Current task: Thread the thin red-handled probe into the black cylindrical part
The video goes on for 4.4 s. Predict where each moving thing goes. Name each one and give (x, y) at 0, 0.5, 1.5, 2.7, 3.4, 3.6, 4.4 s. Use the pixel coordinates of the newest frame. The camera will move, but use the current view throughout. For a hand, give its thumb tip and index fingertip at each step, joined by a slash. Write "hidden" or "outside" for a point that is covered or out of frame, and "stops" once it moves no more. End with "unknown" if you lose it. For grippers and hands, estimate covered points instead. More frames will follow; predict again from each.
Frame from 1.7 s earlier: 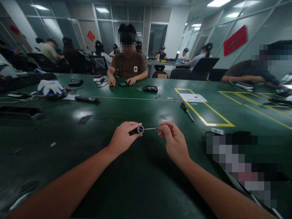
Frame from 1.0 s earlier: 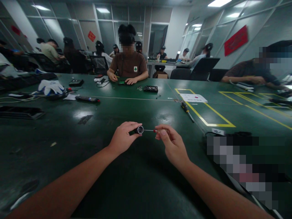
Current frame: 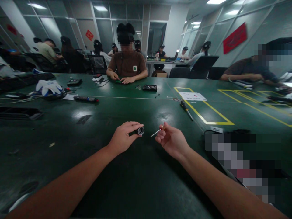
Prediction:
thin red-handled probe: (159, 131) (156, 126) (153, 129) (149, 133) (151, 130) (153, 130) (155, 127)
right hand: (164, 120)/(160, 128) (164, 122)/(161, 123) (160, 127)/(157, 126) (155, 133)/(148, 133) (157, 130)/(153, 128) (160, 127)/(156, 125) (165, 122)/(160, 123)

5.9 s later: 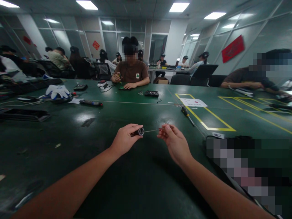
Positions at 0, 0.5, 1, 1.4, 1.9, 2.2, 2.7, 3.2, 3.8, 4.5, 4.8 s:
right hand: (166, 125)/(163, 127) (159, 132)/(156, 130) (161, 128)/(159, 129) (166, 124)/(163, 127) (161, 128)/(158, 128) (159, 130)/(157, 129) (160, 129)/(158, 129) (165, 125)/(162, 127) (159, 130)/(156, 128) (161, 128)/(157, 129) (167, 122)/(164, 127)

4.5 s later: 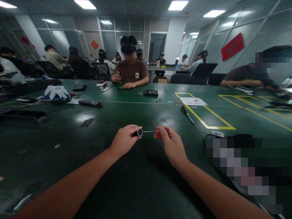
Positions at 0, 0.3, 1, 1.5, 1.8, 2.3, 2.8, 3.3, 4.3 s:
right hand: (160, 127)/(157, 128) (167, 121)/(163, 126) (159, 128)/(156, 128) (159, 127)/(158, 128) (160, 126)/(158, 127) (162, 125)/(160, 127) (158, 129)/(155, 128) (159, 129)/(157, 128) (165, 122)/(163, 127)

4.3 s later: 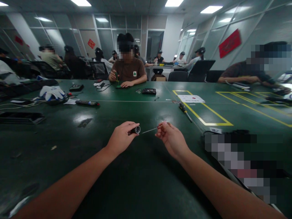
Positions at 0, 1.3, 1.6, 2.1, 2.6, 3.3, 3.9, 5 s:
black cylindrical part with silver rim: (136, 130) (135, 131) (138, 131) (136, 131) (136, 133) (135, 133) (131, 130) (134, 135)
thin red-handled probe: (156, 128) (151, 128) (155, 130) (154, 127) (152, 130) (150, 131) (152, 130) (153, 130)
left hand: (137, 133)/(140, 124) (136, 135)/(139, 125) (137, 134)/(141, 126) (136, 135)/(141, 127) (136, 136)/(141, 127) (136, 136)/(140, 129) (132, 133)/(134, 125) (139, 138)/(140, 134)
right hand: (162, 120)/(160, 125) (157, 125)/(154, 127) (160, 121)/(157, 128) (161, 121)/(158, 124) (156, 126)/(154, 127) (154, 128)/(151, 129) (157, 126)/(154, 128) (158, 126)/(155, 128)

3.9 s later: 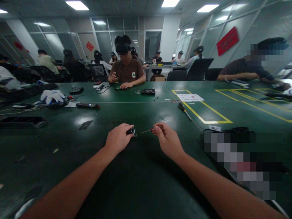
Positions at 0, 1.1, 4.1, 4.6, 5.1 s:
black cylindrical part with silver rim: (131, 131) (135, 136) hidden hidden (60, 117)
thin red-handled probe: (151, 130) (152, 130) (151, 131) (151, 131) (156, 125)
left hand: (132, 134)/(134, 126) (139, 138)/(140, 135) unknown
right hand: (156, 126)/(153, 128) (157, 126)/(154, 128) (154, 127)/(151, 128) (154, 128)/(152, 128) (158, 127)/(155, 121)

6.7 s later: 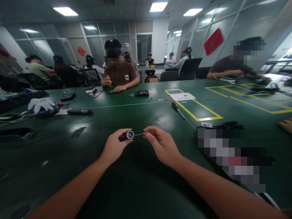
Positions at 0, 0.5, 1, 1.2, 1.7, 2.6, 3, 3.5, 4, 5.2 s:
right hand: (147, 133)/(143, 131) (148, 132)/(145, 130) (147, 133)/(144, 130) (147, 134)/(143, 131) (147, 131)/(145, 129) (150, 127)/(148, 128) (150, 129)/(147, 129) (147, 133)/(144, 132) stops

